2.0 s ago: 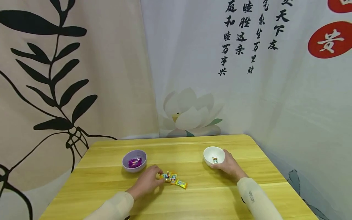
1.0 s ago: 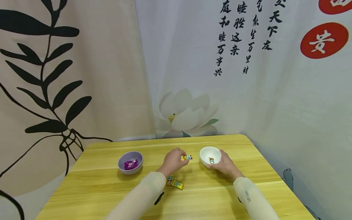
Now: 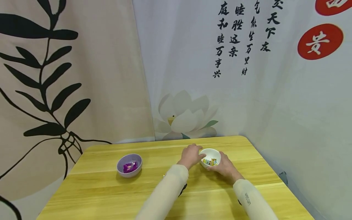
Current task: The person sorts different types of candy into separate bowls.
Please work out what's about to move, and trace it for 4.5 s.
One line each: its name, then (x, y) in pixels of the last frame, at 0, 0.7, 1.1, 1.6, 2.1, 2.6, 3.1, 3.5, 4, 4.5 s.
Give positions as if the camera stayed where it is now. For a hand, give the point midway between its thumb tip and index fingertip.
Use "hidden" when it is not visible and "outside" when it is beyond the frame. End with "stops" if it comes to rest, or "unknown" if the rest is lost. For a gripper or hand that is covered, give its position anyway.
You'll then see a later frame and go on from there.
bright yellow wrapped candy: (177, 187) (177, 187) (177, 187) (177, 187) (178, 187) (178, 186) (181, 176) (190, 164) (203, 156) hidden
left hand: (200, 152) (174, 155) (165, 164) (171, 181) (174, 187) (173, 186) (177, 176) (186, 165) (198, 158) (202, 153)

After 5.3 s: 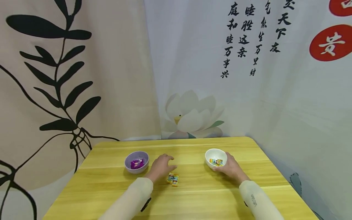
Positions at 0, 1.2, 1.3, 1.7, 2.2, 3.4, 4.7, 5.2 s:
yellow wrapped candy: (170, 178) (169, 178) (169, 177) (169, 176) (169, 176) (190, 158) (218, 163) (218, 163)
left hand: (172, 163) (163, 178) (163, 178) (163, 177) (165, 176) (188, 160) (202, 151) (185, 158)

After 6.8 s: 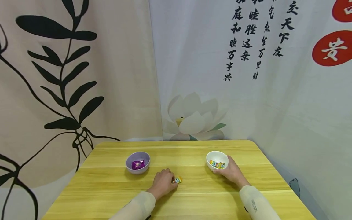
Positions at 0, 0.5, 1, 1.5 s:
yellow wrapped candy: (177, 180) (177, 178) (186, 167) (201, 159)
left hand: (171, 183) (173, 181) (182, 170) (197, 161)

